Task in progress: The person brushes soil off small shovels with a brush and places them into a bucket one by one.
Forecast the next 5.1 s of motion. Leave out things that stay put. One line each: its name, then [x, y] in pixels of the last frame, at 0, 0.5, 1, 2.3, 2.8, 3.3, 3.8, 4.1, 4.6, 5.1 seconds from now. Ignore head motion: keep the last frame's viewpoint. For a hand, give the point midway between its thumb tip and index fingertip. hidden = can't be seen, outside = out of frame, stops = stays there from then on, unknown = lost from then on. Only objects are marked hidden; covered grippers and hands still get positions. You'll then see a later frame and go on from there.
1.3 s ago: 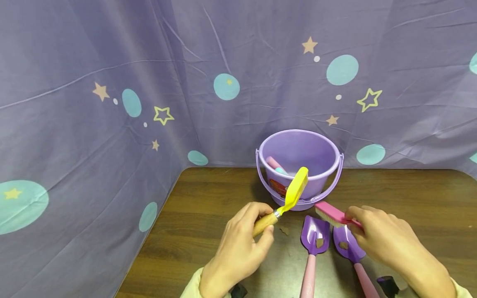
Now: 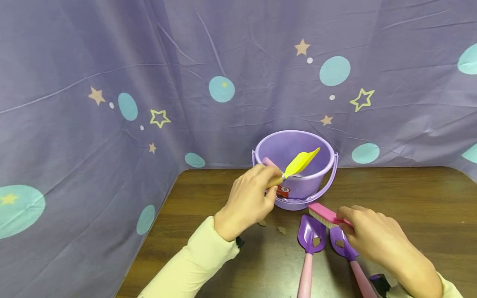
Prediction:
yellow shovel with wooden handle: [288, 172] [289, 163] [294, 161] [294, 173] [290, 173] stops
left hand: [271, 183] [271, 171] [277, 166] [284, 167] [277, 157] [268, 158] [275, 191] [281, 215] [297, 251] [311, 276]

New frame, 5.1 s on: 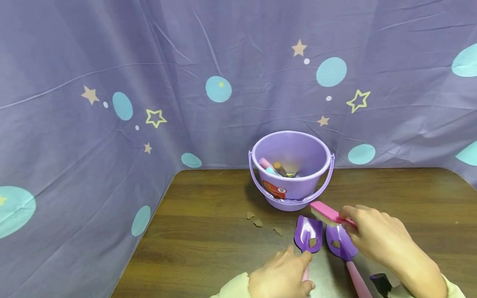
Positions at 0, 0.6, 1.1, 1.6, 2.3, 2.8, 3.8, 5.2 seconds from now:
square purple shovel with pink handle: [307, 248] [306, 249] [307, 249] [303, 249] [289, 243] [281, 237] [285, 220] [279, 240]
pink brush: [335, 216] [333, 217] [334, 216] [333, 218] [324, 219] [312, 224] [293, 235] [299, 226]
left hand: [307, 277] [309, 282] [307, 280] [300, 279] [278, 268] [269, 259] [264, 256] [263, 260]
right hand: [338, 227] [337, 227] [338, 227] [335, 228] [327, 230] [319, 235] [303, 246] [307, 233]

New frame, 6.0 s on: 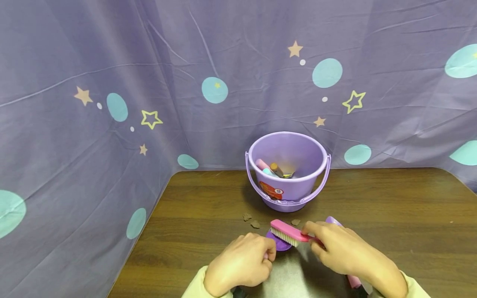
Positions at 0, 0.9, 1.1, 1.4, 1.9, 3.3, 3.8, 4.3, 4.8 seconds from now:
pink brush: [297, 235] [307, 224] [296, 231] [291, 238] [304, 226] [317, 222] [314, 223] [296, 229] [293, 236]
right hand: [303, 242] [313, 233] [306, 239] [301, 245] [313, 235] [326, 228] [322, 233] [305, 241] [301, 250]

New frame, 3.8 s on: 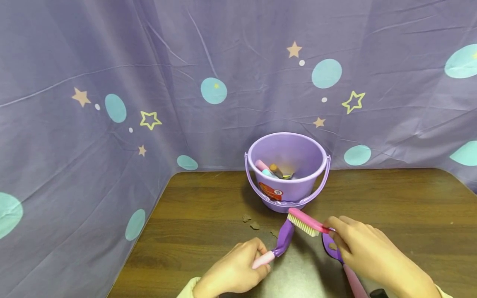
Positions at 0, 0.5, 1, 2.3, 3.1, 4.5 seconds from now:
pink brush: [314, 224] [295, 231] [293, 238] [290, 240] [303, 233] [300, 232]
right hand: [322, 235] [305, 243] [301, 251] [302, 256] [311, 247] [307, 244]

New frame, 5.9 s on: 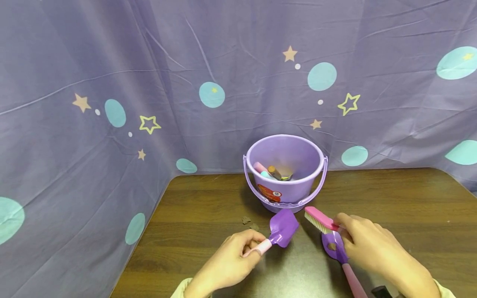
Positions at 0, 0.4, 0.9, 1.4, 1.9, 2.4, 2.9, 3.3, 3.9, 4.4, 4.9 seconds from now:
square purple shovel with pink handle: [275, 238] [275, 234] [272, 227] [279, 201] [286, 172] [296, 170] [300, 175] [296, 177] [288, 178] stops
pink brush: [326, 222] [331, 220] [335, 217] [334, 218] [335, 219] [333, 221] [334, 220] [335, 220] [337, 218] [343, 214] [352, 207]
left hand: [259, 250] [257, 246] [255, 240] [262, 213] [271, 181] [286, 169] [282, 173] [281, 173] [269, 166] [275, 178] [293, 218]
right hand: [333, 232] [337, 227] [340, 226] [339, 227] [340, 227] [338, 228] [339, 227] [339, 227] [341, 226] [346, 221] [357, 217]

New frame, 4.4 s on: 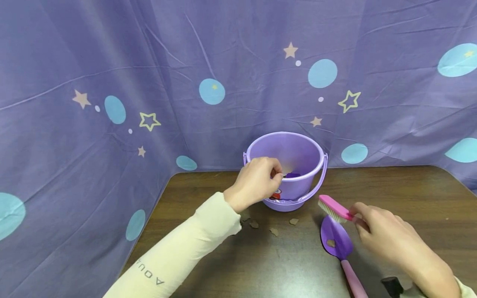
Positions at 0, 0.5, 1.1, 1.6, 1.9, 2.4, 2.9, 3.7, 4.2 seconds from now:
pointed purple trowel with pink handle: [341, 256] [341, 256] [341, 256] [341, 256] [341, 252] [341, 251] [336, 250] [329, 251] [324, 251]
pink brush: [342, 211] [351, 205] [361, 199] [366, 197] [366, 198] [365, 199] [362, 200] [356, 202] [352, 204]
left hand: [275, 175] [292, 215] [321, 261] [340, 276] [343, 278] [346, 275] [342, 278] [323, 281] [313, 275]
right hand: [345, 219] [356, 214] [369, 208] [374, 206] [375, 206] [373, 206] [369, 209] [364, 212] [359, 215]

